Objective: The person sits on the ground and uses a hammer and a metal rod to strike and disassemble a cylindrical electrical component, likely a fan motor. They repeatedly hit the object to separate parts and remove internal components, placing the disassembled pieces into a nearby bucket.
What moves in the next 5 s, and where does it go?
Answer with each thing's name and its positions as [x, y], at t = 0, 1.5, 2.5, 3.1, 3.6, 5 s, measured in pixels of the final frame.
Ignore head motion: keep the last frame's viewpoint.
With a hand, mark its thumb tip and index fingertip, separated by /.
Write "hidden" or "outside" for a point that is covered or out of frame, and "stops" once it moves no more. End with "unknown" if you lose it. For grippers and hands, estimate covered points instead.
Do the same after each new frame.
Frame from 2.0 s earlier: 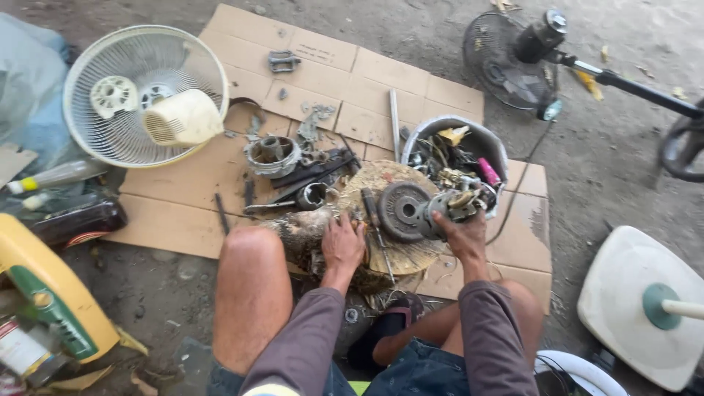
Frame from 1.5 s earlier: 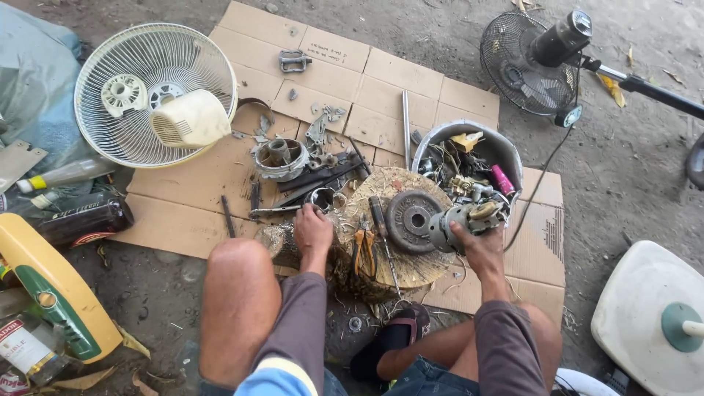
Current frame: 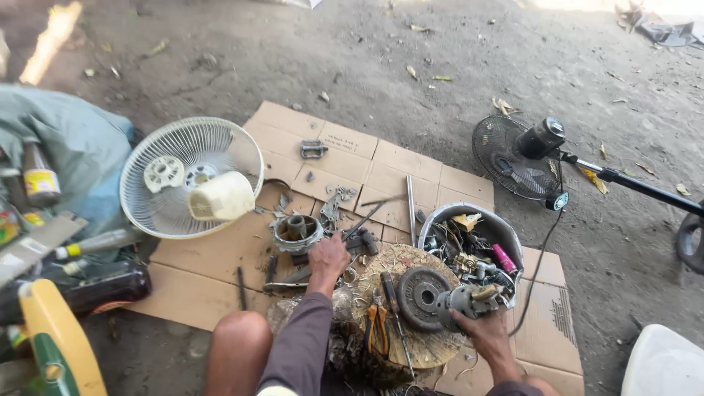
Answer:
grey cylindrical fan motor: [466, 306] [461, 303] [455, 306] [470, 308] [468, 308] [445, 297]
black T-shaped metal rod: [357, 224] [435, 322] [432, 339] [449, 343] [464, 348] [421, 337]
left hand: [341, 242]/[338, 240] [382, 379]/[391, 343] [374, 393]/[388, 355] outside/[396, 365] outside/[403, 374] [369, 384]/[372, 385]
right hand: [450, 313]/[481, 293] [458, 299]/[484, 294] [456, 292]/[495, 293] [479, 292]/[516, 299] [484, 294]/[502, 315] [478, 287]/[475, 315]

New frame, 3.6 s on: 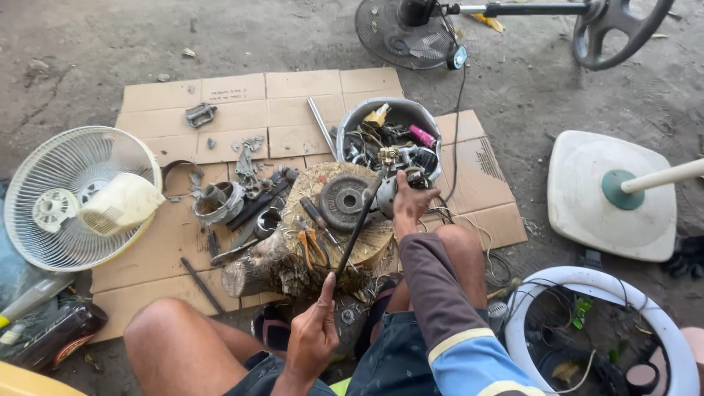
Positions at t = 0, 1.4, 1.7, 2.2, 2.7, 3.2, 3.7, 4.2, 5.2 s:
grey cylindrical fan motor: [394, 192] [371, 193] [374, 194] [370, 194] [377, 188] [377, 191] [367, 192] [366, 195] [356, 178]
black T-shaped metal rod: [359, 228] [332, 238] [340, 232] [340, 234] [341, 205] [349, 193] [352, 172] [365, 169] [348, 123]
left hand: [332, 307]/[330, 274] [316, 295]/[321, 295] [319, 294]/[315, 264] [322, 274]/[324, 259] [325, 251]/[324, 250] [339, 235]/[338, 237] [340, 214]/[343, 223] [349, 215]/[358, 211] [368, 180]/[348, 170]
right hand: [400, 173]/[425, 184] [392, 170]/[405, 195] [394, 176]/[406, 203] [388, 174]/[408, 192] [378, 173]/[418, 179] [380, 185]/[411, 183] [362, 185]/[395, 179] [386, 176]/[394, 176] [412, 170]/[416, 145]

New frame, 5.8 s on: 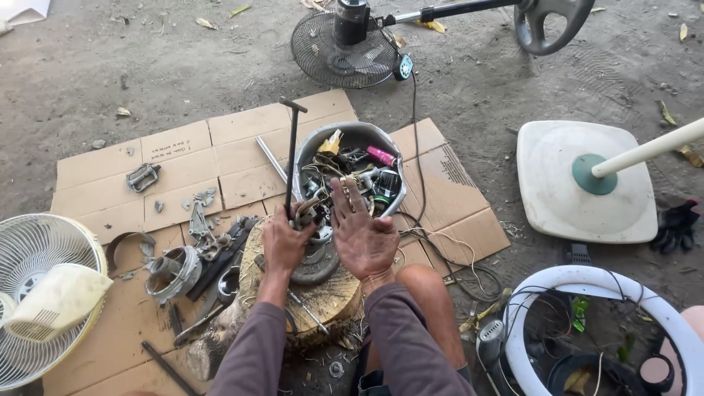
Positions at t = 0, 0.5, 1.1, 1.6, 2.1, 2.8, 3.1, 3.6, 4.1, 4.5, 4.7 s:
grey cylindrical fan motor: [315, 219] [319, 213] [327, 230] [325, 236] stops
black T-shaped metal rod: [290, 167] [282, 172] [304, 223] [315, 257] [306, 245] [345, 273] [330, 263] [350, 275] [347, 289] [272, 265] [286, 277]
left hand: [320, 215]/[300, 217] [321, 211]/[303, 216] [304, 248]/[310, 257] [302, 277]/[310, 279] [299, 267]/[301, 273] [313, 285]/[308, 288] [309, 280]/[307, 286] [323, 279]/[316, 281] [320, 284]/[314, 285] [287, 267]/[287, 277] [302, 279]/[296, 282]
right hand: [380, 215]/[351, 176] [321, 207]/[343, 187] [344, 208]/[342, 197] [352, 218]/[361, 225] [353, 224]/[360, 230] stops

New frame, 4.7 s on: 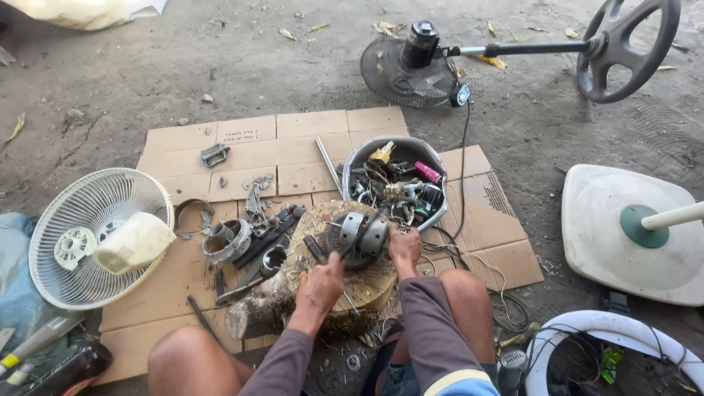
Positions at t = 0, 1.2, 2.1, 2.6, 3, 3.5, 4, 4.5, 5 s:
grey cylindrical fan motor: [365, 234] [368, 231] [376, 239] [382, 237] [379, 239] [372, 236] [386, 229] [376, 238] [384, 238]
black T-shaped metal rod: [360, 234] [336, 229] [256, 257] [239, 263] stops
ball-peen hammer: [268, 239] [268, 239] [268, 239] [268, 239] [268, 239] [268, 239] [268, 239] [282, 235] [290, 244]
left hand: [344, 264]/[338, 267] [332, 263]/[325, 269] [260, 287]/[264, 290] [296, 259]/[295, 248] [355, 248]/[357, 239] [332, 245]/[332, 237] [269, 247]/[275, 241] [295, 227]/[298, 223] [305, 234]/[304, 231]
right hand: [390, 226]/[397, 235] [393, 225]/[401, 233] [397, 228]/[402, 230] [407, 225]/[409, 230] [404, 221]/[404, 224] [403, 217]/[403, 221] [414, 212]/[415, 213] [403, 216]/[404, 220] [412, 221]/[412, 226]

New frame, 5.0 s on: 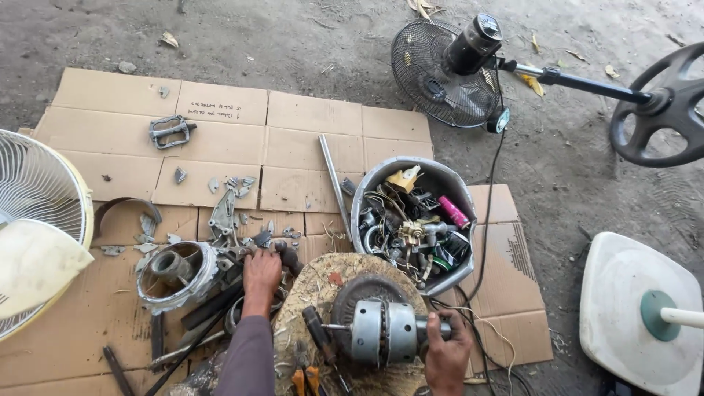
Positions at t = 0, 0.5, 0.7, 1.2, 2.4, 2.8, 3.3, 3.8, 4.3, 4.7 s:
grey cylindrical fan motor: [387, 332] [369, 322] [370, 319] [378, 315] [386, 319] [422, 309] [391, 303] [427, 317] [405, 306] [399, 312]
ball-peen hammer: [248, 280] [271, 235] [283, 286] [326, 368] [279, 373] [269, 363] [260, 358] [260, 369] [292, 355] [291, 339]
left hand: [270, 273]/[269, 268] [303, 235]/[294, 217] [292, 308]/[275, 302] outside/[324, 381] outside/[283, 370] outside/[270, 364] outside/[266, 373] outside/[265, 366] [298, 394]/[290, 364] [299, 346]/[290, 332]
right hand: [430, 320]/[427, 323] [403, 300]/[407, 306] [397, 294]/[408, 309] [410, 285]/[414, 301] [393, 287]/[408, 288] [436, 273]/[452, 282] [398, 291]/[416, 297] [440, 280]/[457, 292] [422, 278]/[433, 291] [411, 282]/[423, 293]

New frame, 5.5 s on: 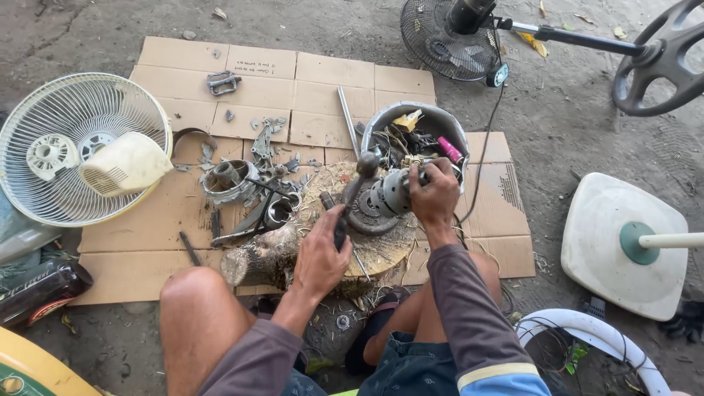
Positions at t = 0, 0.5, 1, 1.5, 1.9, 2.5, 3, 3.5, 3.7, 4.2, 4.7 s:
grey cylindrical fan motor: [394, 192] [392, 189] [394, 187] [393, 192] [393, 193] [393, 189] [421, 173] [424, 176] [410, 188] [401, 190] [432, 185]
ball-peen hammer: [349, 207] [348, 205] [351, 207] [357, 210] [363, 198] [361, 197] [341, 196] [355, 209] [347, 203] [366, 209] [388, 205]
left hand: [341, 236]/[343, 205] [345, 234]/[342, 198] [352, 236]/[357, 198] [349, 236]/[352, 196] [358, 225]/[354, 186] [359, 227]/[359, 188] [348, 225]/[342, 197] [349, 240]/[345, 211] [354, 230]/[345, 217] [368, 242]/[364, 226] [386, 236]/[378, 204]
right hand: [414, 166]/[420, 178] [411, 167]/[417, 179] [408, 168]/[416, 180] [406, 173]/[414, 186] [407, 169]/[416, 181] [410, 165]/[418, 176] [462, 156]/[458, 162] [473, 156]/[469, 163] [442, 165]/[441, 170] [420, 169]/[426, 179] [418, 168]/[421, 179]

